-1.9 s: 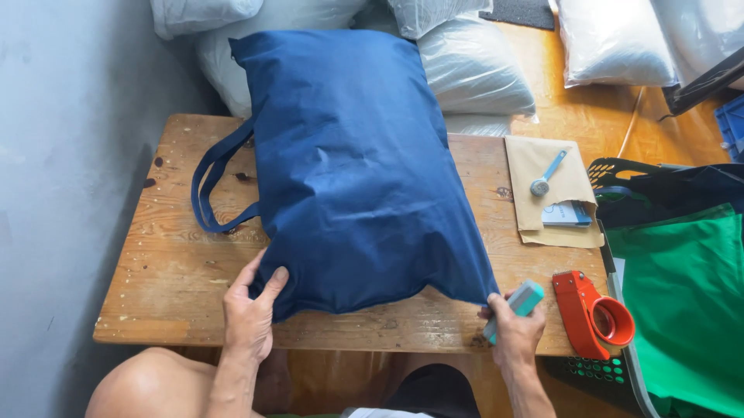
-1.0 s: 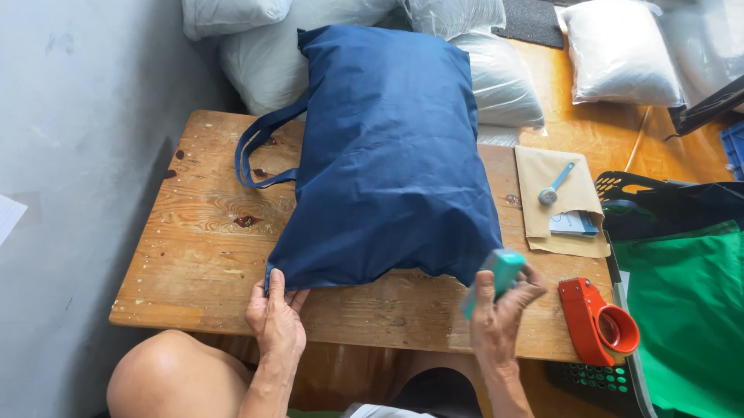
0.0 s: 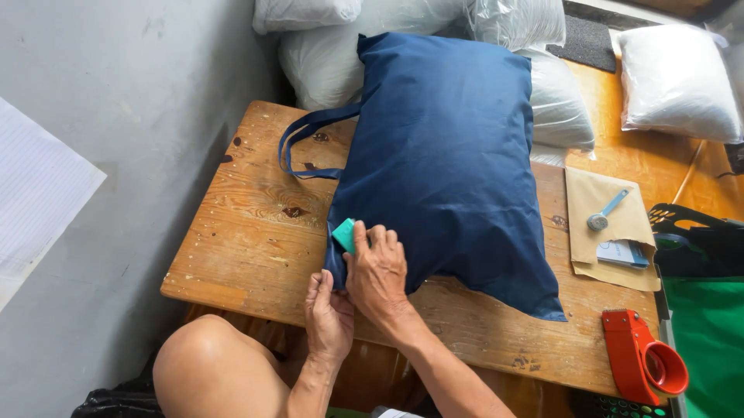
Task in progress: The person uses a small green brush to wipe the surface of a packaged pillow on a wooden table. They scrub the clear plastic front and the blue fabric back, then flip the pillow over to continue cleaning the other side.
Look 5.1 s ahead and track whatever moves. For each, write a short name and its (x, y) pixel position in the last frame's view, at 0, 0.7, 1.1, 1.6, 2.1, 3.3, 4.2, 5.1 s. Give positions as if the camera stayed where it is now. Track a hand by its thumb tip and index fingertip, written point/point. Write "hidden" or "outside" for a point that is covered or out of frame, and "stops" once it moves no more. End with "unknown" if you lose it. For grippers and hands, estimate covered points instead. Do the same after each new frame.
small green brush: (350, 238) (387, 250) (401, 239) (400, 272) (509, 275) (508, 299) (502, 249) (494, 294)
left hand: (327, 275)/(329, 284) (308, 276)/(329, 259) (363, 272)/(367, 268) (374, 279)/(375, 287) (370, 277)/(371, 304) (425, 287)/(432, 300) (475, 288)/(476, 272) (460, 304)/(446, 285)
right hand: (351, 252)/(364, 219) (386, 268)/(393, 229) (401, 249)/(406, 224) (391, 285)/(419, 250) (485, 273)/(518, 270) (492, 300)/(523, 293) (502, 256)/(498, 239) (495, 304)/(489, 286)

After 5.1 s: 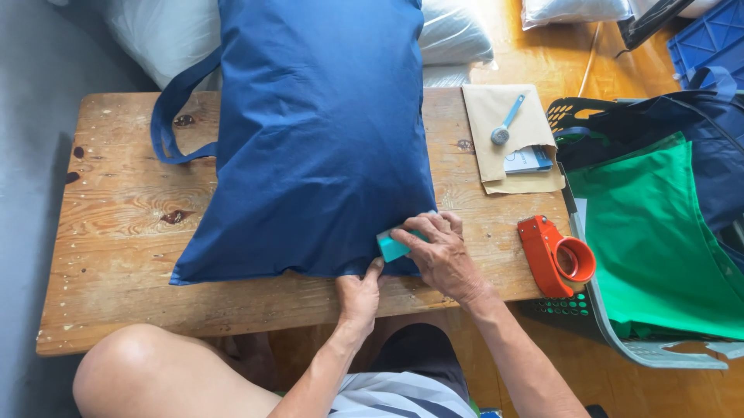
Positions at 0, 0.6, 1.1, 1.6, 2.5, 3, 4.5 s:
small green brush: (402, 242) (457, 311) (414, 289) (378, 206) (354, 228) (281, 254) (288, 278)
left hand: (381, 258)/(366, 242) (379, 257)/(376, 259) (365, 320)/(433, 336) (435, 364)/(395, 294) (254, 260)/(254, 267) (284, 292)/(280, 296) (315, 194)/(310, 236)
right hand: (406, 251)/(395, 236) (461, 326)/(443, 292) (422, 299)/(409, 276) (371, 229)/(386, 186) (351, 247)/(358, 200) (289, 267)/(286, 230) (297, 295)/(289, 264)

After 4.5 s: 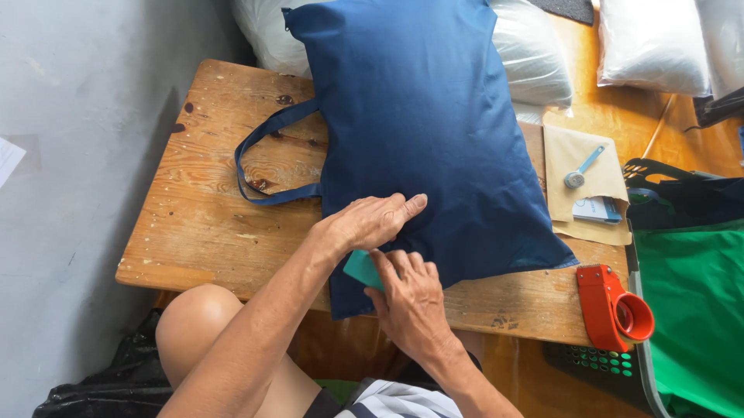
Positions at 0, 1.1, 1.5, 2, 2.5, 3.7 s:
pillow in blue fabric bag: (425, 139) (422, 138) (413, 132) (412, 140) (407, 147) (407, 141)
small green brush: (366, 269) (338, 269) (360, 258) (374, 296) (475, 213) (539, 236)
left hand: (421, 197)/(396, 234) (425, 179)/(398, 192) (426, 164)/(407, 190) (436, 190)/(411, 182) (432, 192)/(447, 160) (473, 213)/(474, 153)
right hand: (369, 287)/(372, 256) (337, 287)/(343, 259) (368, 279)/(365, 242) (381, 303)/(378, 276) (452, 222)/(474, 194) (523, 242)/(545, 221)

